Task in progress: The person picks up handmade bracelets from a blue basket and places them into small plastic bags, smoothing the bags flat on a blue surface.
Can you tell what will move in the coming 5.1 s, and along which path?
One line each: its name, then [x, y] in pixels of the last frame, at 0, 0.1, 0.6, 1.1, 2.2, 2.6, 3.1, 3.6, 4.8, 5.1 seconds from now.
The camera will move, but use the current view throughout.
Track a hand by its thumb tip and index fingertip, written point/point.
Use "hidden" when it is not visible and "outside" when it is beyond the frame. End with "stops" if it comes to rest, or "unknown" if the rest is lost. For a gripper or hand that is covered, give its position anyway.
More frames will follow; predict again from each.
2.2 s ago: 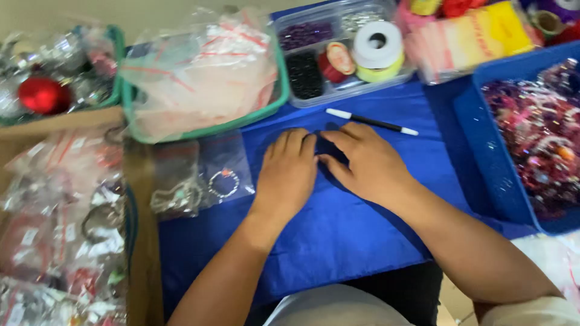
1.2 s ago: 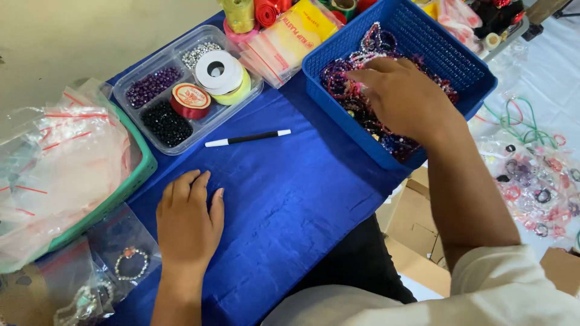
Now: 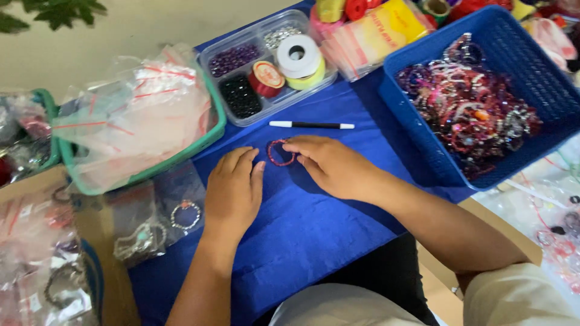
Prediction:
red beaded bracelet: [282, 153] [274, 158] [261, 157] [254, 164] [253, 167] [257, 168] [262, 169] stops
small clear zip bag: hidden hidden hidden hidden [231, 142] [225, 151] [240, 138] [256, 139] [259, 137] [252, 131]
left hand: [262, 165]/[255, 151] [262, 167]/[252, 152] [254, 168]/[247, 154] [212, 140]/[181, 126] [241, 162]/[232, 159] [243, 171]/[240, 163] [250, 168]/[238, 172] [255, 169]/[252, 162] [252, 170]/[252, 164] [263, 176]/[248, 182]
right hand: [302, 162]/[285, 149] [296, 166]/[278, 149] [269, 177]/[259, 157] [263, 185]/[253, 161] [265, 184]/[258, 159] [259, 176]/[251, 155] [265, 163]/[260, 158] [263, 173]/[264, 165] [265, 168]/[265, 162] [272, 157]/[266, 150]

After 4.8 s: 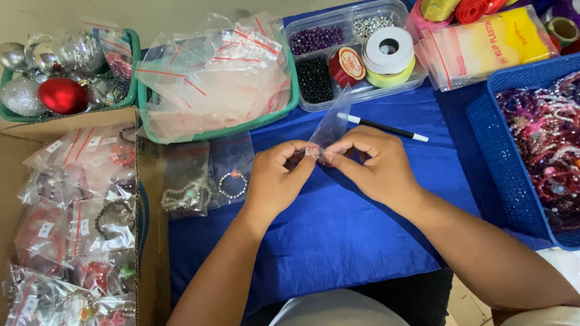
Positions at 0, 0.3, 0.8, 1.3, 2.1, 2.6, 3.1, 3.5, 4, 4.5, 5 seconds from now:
red beaded bracelet: [326, 158] [326, 158] hidden hidden [330, 149] [330, 141] [317, 157] [314, 162] [322, 177] [322, 178] [319, 192]
small clear zip bag: [332, 125] [328, 117] [322, 174] [320, 171] [312, 161] [305, 155] [313, 157] [317, 157] [317, 170] [318, 173] [316, 175]
left hand: [314, 156]/[314, 149] [326, 166]/[309, 167] [339, 191]/[324, 134] [333, 202]/[325, 131] [322, 188]/[310, 130] [319, 176]/[297, 126] [328, 182]/[308, 131] [335, 180]/[313, 133] [315, 156]/[310, 151] [311, 159]/[311, 152] [311, 173]/[305, 145]
right hand: [329, 158]/[331, 152] [340, 149]/[337, 140] [335, 166]/[328, 159] [329, 159]/[329, 145] [328, 168]/[332, 132] [337, 161]/[338, 150] [335, 165]/[330, 154] [330, 165]/[324, 135] [330, 156]/[330, 116] [329, 164]/[328, 154] [324, 175]/[315, 144]

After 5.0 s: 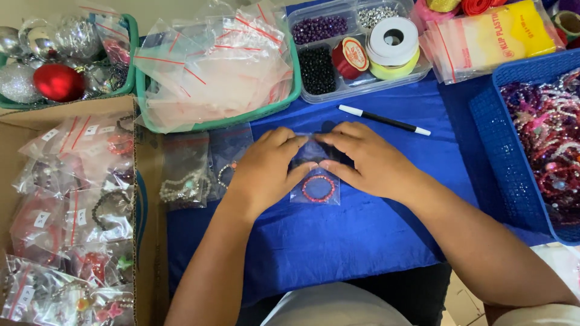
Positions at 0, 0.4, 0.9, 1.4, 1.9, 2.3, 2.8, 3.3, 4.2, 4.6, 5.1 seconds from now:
red beaded bracelet: [318, 188] [318, 188] [316, 187] [318, 188] [316, 179] [250, 182] [244, 186] hidden hidden hidden [242, 180]
small clear zip bag: [315, 171] [317, 172] [316, 168] [316, 169] [313, 161] [247, 165] [239, 171] [248, 166] [236, 159] [234, 160] [238, 165]
left hand: [311, 168]/[305, 140] [311, 164]/[307, 141] [299, 156]/[300, 140] [299, 156]/[295, 142] [297, 155]/[289, 153] [229, 157]/[219, 159] [214, 164]/[205, 171] [250, 158]/[235, 143] [299, 164]/[235, 137] [280, 152]/[228, 136] [297, 153]/[272, 134]
right hand: [324, 171]/[315, 140] [327, 165]/[314, 145] [327, 162]/[317, 142] [340, 161]/[332, 143] [332, 161]/[331, 134] [327, 162]/[330, 124] [327, 163]/[329, 129] [329, 163]/[330, 129] stops

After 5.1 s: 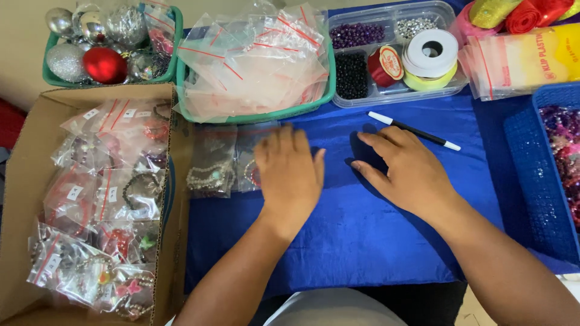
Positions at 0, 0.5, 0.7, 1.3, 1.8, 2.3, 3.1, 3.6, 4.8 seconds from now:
clear bracelet with pink bead: hidden hidden hidden hidden hidden outside outside [383, 164] [364, 172]
left hand: [322, 153]/[300, 132] [356, 164]/[356, 146] [361, 165]/[361, 144] [369, 163]/[369, 142] [369, 164]/[371, 142] [368, 163]/[368, 141] [367, 165]/[369, 140] [362, 158]/[361, 149] [319, 114]/[319, 100]
right hand: [355, 167]/[362, 135] [368, 158]/[371, 132] [403, 139]/[414, 114] outside outside outside outside [391, 157]/[389, 147] [352, 152]/[358, 145]

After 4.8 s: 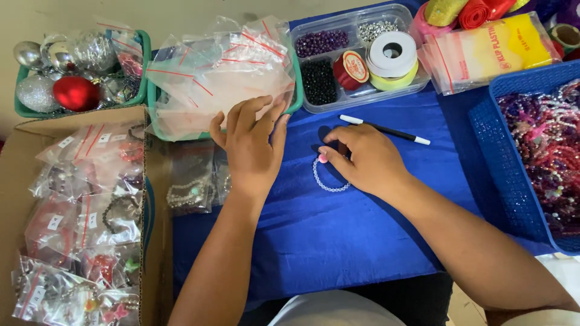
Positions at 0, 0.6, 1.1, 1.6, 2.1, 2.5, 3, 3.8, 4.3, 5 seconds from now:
clear bracelet with pink bead: [332, 173] [334, 173] [334, 173] [334, 173] [334, 173] [334, 173] [329, 170] [343, 152] [349, 157] [345, 144]
small clear zip bag: hidden [319, 121] [314, 125] [307, 131] [320, 129] [322, 149] [308, 147] [315, 170] [321, 170] [317, 164]
left hand: [285, 119]/[282, 106] [322, 154]/[327, 141] [332, 160]/[317, 134] [321, 151]/[319, 135] [317, 148]/[308, 132] [317, 150]/[310, 143] [299, 135]/[296, 134] [317, 154]/[312, 151] [321, 154]/[307, 152] [315, 155]/[307, 158]
right hand: [321, 154]/[328, 146] [341, 127]/[332, 139] [332, 143]/[327, 141] [325, 158]/[323, 148] [339, 133]/[336, 129] [333, 142]/[324, 141] [324, 194]/[335, 149] [345, 168]/[343, 142] [352, 170]/[350, 159] [354, 151]/[355, 141]

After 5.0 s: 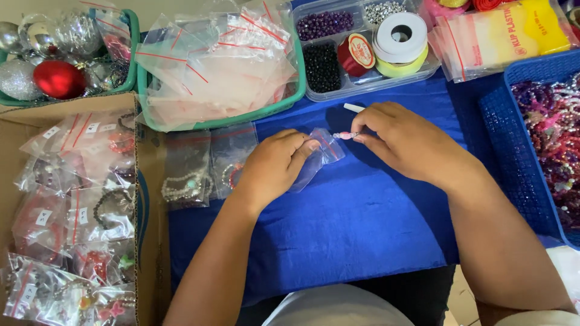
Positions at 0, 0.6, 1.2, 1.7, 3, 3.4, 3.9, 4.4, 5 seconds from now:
clear bracelet with pink bead: [349, 136] [338, 148] [332, 149] [324, 152] [334, 176] [320, 178] [324, 180] [326, 178] [326, 176]
small clear zip bag: [318, 157] [323, 169] [321, 162] [319, 165] [334, 172] [322, 169] [327, 169] stops
left hand: [316, 147]/[307, 149] [329, 162]/[320, 151] [323, 158]/[316, 149] [326, 156]/[319, 145] [318, 157]/[312, 148] [308, 150]/[310, 137] [310, 163]/[313, 150] [316, 160]/[316, 145] [315, 161]/[315, 142]
right hand: [357, 143]/[358, 132] [342, 162]/[333, 139] [354, 141]/[342, 131] [345, 137]/[345, 126] [340, 149]/[338, 148] [334, 146]/[337, 136] [332, 158]/[324, 146] [336, 151]/[323, 137] [335, 152]/[325, 137]

